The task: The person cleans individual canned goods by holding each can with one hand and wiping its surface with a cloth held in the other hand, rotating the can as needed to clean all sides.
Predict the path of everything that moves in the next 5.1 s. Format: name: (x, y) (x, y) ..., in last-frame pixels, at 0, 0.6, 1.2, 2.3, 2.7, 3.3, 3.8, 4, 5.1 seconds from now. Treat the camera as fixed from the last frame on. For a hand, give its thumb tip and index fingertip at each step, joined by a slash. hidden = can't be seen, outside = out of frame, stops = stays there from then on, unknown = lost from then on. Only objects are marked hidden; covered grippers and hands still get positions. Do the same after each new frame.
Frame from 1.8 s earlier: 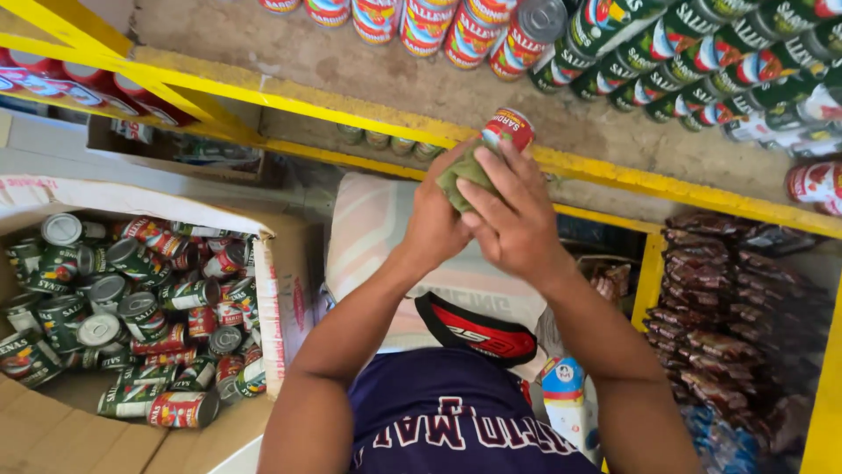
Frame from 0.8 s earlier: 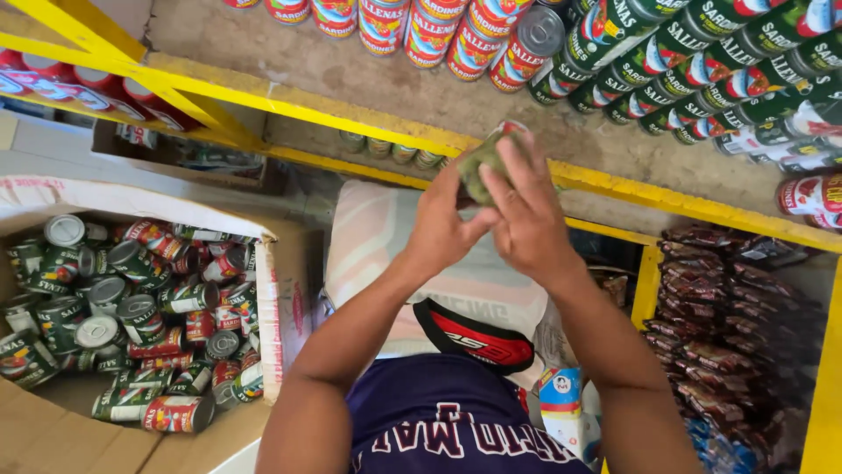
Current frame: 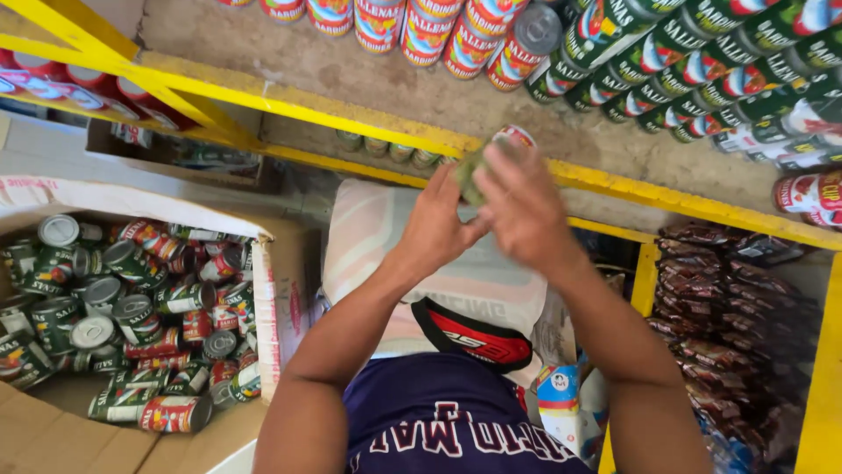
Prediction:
red sardine can: (500, 155) (489, 176) (486, 176) (445, 256) (433, 279) (422, 316) (421, 314) (421, 313) (420, 320)
olive green cloth: (479, 175) (526, 141) (518, 152) (495, 276) (456, 286) (441, 321) stops
left hand: (490, 215)/(478, 161) (497, 216)/(472, 156) (495, 211)/(474, 152) (492, 290)/(509, 248) (440, 262)/(457, 268) (446, 297)/(462, 307) (445, 300)/(462, 308) (443, 302)/(460, 309) (442, 308)/(459, 312)
right hand: (488, 197)/(488, 167) (523, 163)/(528, 130) (503, 170)/(514, 138) (508, 295)/(520, 242) (558, 311)/(561, 310) (553, 329)/(554, 326) (570, 381)/(570, 375) (567, 398)/(567, 390) (586, 393)/(588, 383)

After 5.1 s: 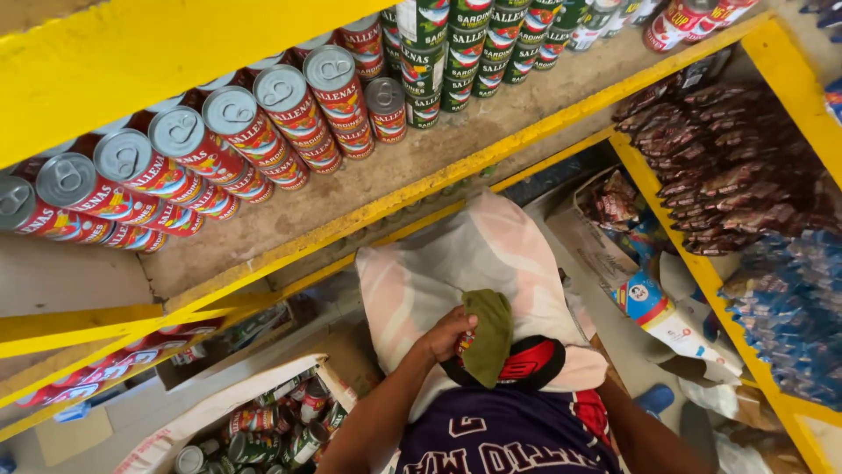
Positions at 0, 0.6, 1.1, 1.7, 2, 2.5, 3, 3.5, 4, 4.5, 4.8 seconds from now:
red sardine can: (467, 341) (468, 330) (440, 380) (446, 423) (491, 339) (537, 276) (524, 275) stops
olive green cloth: (487, 336) (486, 324) (456, 362) (451, 396) (504, 313) (609, 249) (540, 258) (579, 258) (555, 293) (557, 286) (563, 289)
left hand: (476, 320)/(495, 312) (470, 304)/(490, 298) (453, 367)/(429, 340) (445, 411)/(439, 383) (493, 319)/(485, 291) (537, 290)/(519, 259) (509, 281)/(512, 271) (544, 293)/(517, 266) (543, 303)/(517, 272) (540, 308)/(526, 278) (546, 297)/(509, 273)
right hand: (647, 311)/(643, 301) (634, 270)/(632, 262) (532, 340)/(512, 313) (512, 421)/(499, 421) (526, 326)/(513, 281) (609, 247)/(607, 225) (540, 266)/(539, 249) (576, 262)/(571, 237) (544, 285)/(537, 270) (547, 287)/(540, 267) (551, 274)/(546, 254)

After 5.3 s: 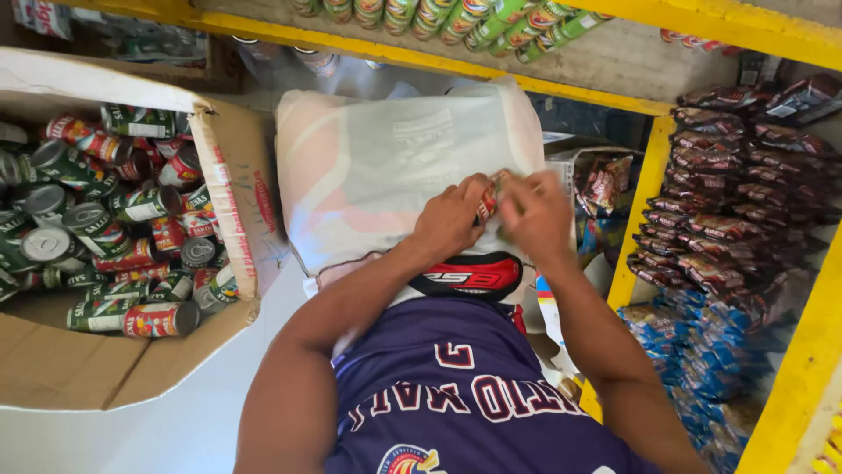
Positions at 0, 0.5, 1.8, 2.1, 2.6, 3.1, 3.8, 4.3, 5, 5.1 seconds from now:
red sardine can: (489, 198) (494, 198) (496, 197) (484, 189) (489, 194) (487, 192) (486, 181) (467, 171) (438, 182) (429, 170)
olive green cloth: (508, 208) (515, 217) (534, 212) (556, 220) (528, 230) (526, 209) (542, 189) (483, 187) (463, 149) (453, 160)
left hand: (483, 222)/(485, 184) (479, 226)/(488, 186) (487, 225)/(484, 183) (481, 211)/(471, 173) (488, 217)/(479, 179) (484, 218)/(483, 178) (473, 180)/(479, 183) (457, 182)/(464, 145) (429, 180)/(428, 147) (420, 174)/(420, 142)
right hand: (503, 196)/(507, 179) (507, 198)/(509, 186) (531, 188)/(534, 175) (562, 193)/(567, 178) (522, 206)/(528, 193) (520, 172)/(521, 163) (545, 163)/(555, 146) (461, 207)/(486, 163) (467, 127)/(474, 80) (456, 154)/(470, 103)

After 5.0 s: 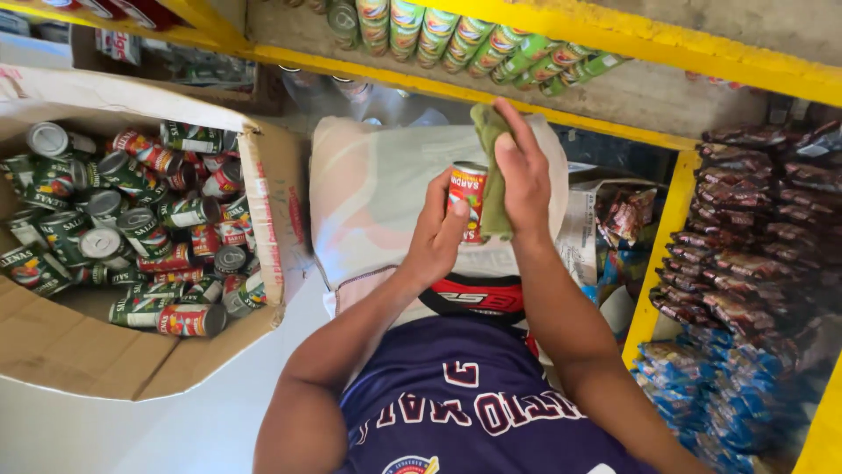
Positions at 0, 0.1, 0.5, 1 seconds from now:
red sardine can: (467, 201) (459, 189) (471, 207) (442, 208)
olive green cloth: (493, 171) (484, 181) (491, 173) (451, 181)
left hand: (459, 198)/(458, 168) (451, 193)/(452, 163) (453, 202)/(458, 167) (427, 188)/(439, 161)
right hand: (499, 150)/(506, 108) (488, 175)/(502, 128) (504, 158)/(499, 118) (456, 181)/(470, 126)

